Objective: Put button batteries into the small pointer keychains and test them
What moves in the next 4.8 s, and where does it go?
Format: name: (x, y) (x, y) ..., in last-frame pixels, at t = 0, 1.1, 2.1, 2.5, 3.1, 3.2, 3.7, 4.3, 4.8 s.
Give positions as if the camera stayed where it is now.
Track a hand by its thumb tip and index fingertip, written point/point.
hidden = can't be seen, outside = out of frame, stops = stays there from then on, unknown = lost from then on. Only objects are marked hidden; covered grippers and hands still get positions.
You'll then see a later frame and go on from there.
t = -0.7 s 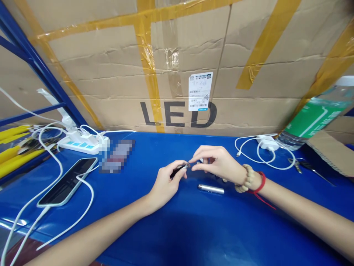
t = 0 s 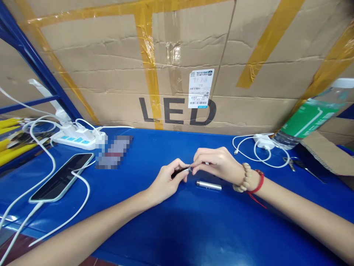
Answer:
left hand: (189, 171)/(188, 174) (187, 171)/(193, 166) (188, 170)/(190, 172) (187, 170)/(193, 170) (187, 169)/(192, 172) (188, 170)/(192, 172) (187, 170)/(188, 172) (188, 169)/(193, 159) (189, 172)/(196, 167)
right hand: (193, 169)/(193, 170) (186, 172)/(196, 176) (190, 167)/(192, 170) (185, 170)/(193, 174) (192, 168)/(191, 169) (192, 169)/(192, 171) (188, 168)/(190, 169) (190, 166)/(194, 169) (189, 169)/(199, 175)

